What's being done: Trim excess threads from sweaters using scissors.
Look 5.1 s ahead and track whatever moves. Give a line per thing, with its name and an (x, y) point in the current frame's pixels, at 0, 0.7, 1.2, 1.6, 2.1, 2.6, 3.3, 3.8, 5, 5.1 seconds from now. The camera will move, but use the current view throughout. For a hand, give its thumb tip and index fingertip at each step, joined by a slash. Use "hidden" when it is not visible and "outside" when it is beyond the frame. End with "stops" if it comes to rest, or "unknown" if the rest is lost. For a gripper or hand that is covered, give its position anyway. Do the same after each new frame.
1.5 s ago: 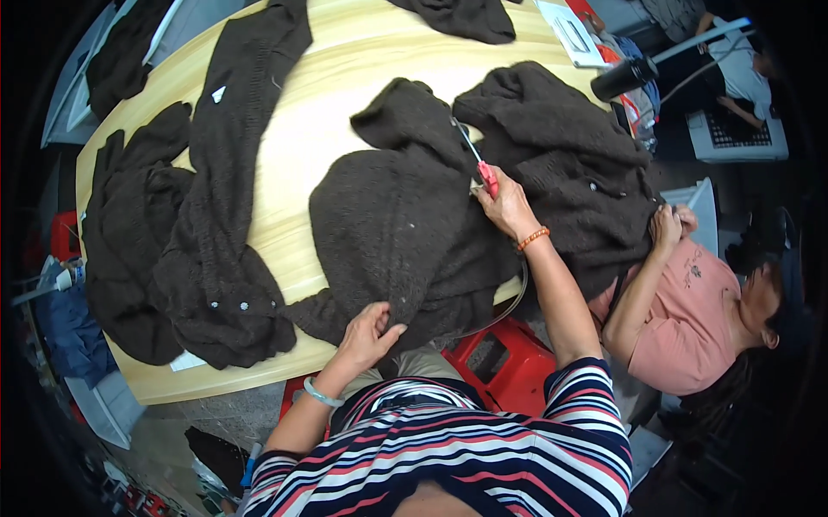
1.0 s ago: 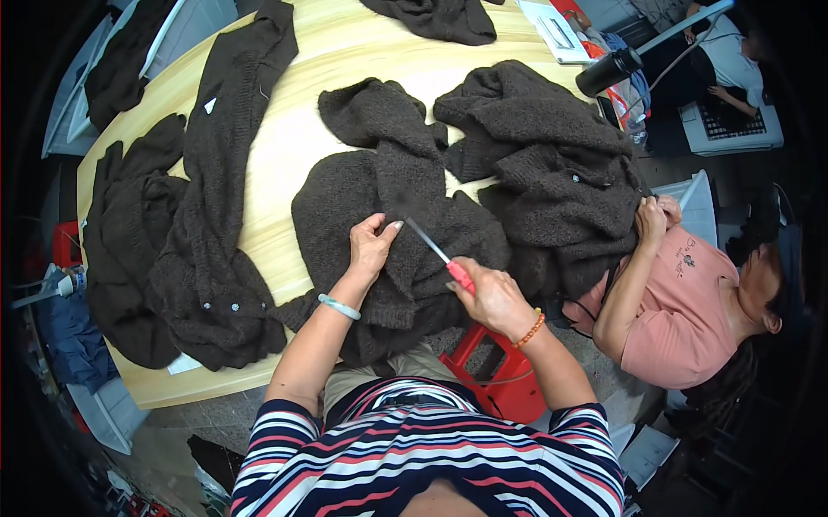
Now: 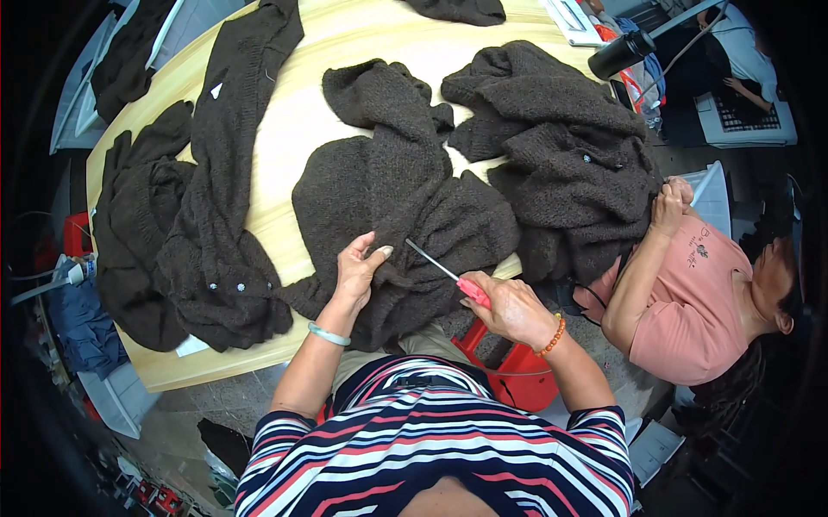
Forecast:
red-handled thread trimming tool: (458, 280) (471, 279) (478, 303) (460, 308) (457, 317) (465, 279) (461, 300) hidden (442, 163) (483, 161)
dark brown knit sweater: (395, 207) (391, 205) (393, 204) (394, 204) (392, 209) (397, 204) (429, 226) (510, 249) (568, 137) (568, 137)
dark brown buttoned knit sweater: (459, 9) (459, 9) (459, 9) (459, 9) (459, 9) (459, 9) (459, 9) (459, 9) (335, 159) (342, 151)
left hand: (387, 249)/(380, 230) (423, 256)/(400, 240) (422, 258)/(405, 275) (404, 254)/(409, 249) (394, 248)/(406, 247) (400, 205)/(389, 206) (387, 287)/(357, 247) (507, 350)/(531, 317) (480, 302)/(503, 279) (458, 321)/(487, 302)
right hand: (467, 304)/(469, 279) (480, 304)/(480, 280) (491, 323)/(492, 305) (479, 325)/(482, 308) (474, 332)/(478, 315) (473, 302)/(475, 279) (472, 321)/(472, 301) (515, 282)/(508, 249) (437, 214)/(430, 188) (463, 194)/(467, 157)

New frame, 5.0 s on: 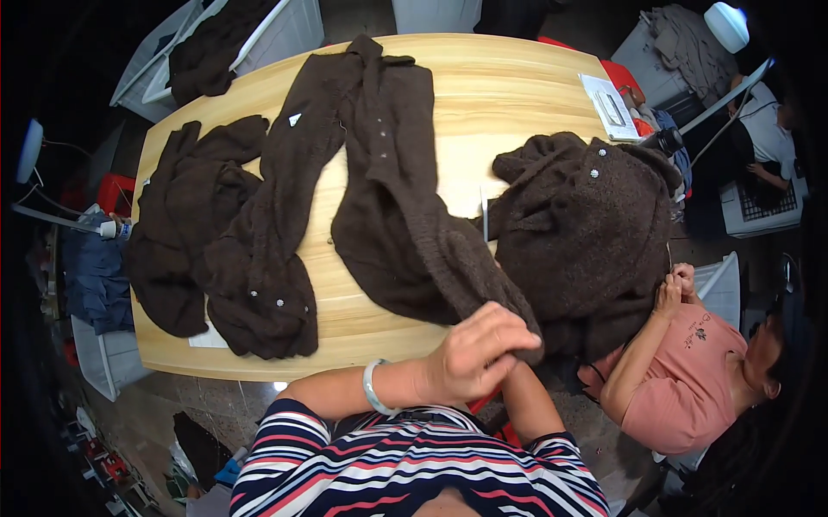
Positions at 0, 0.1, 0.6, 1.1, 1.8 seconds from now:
red-handled thread trimming tool: (486, 235) (520, 239) (448, 314) (424, 323) (416, 305)
dark brown buttoned knit sweater: (404, 213) (415, 209) (420, 222) stops
left hand: (504, 349)/(526, 330) (486, 358)/(516, 340) (366, 277)/(373, 260) (394, 292)/(380, 258) (397, 293)/(387, 259)
right hand: (475, 278)/(472, 255) (500, 264)/(508, 234) (463, 336)/(460, 307) (440, 338)/(433, 312) (421, 320)/(429, 307)

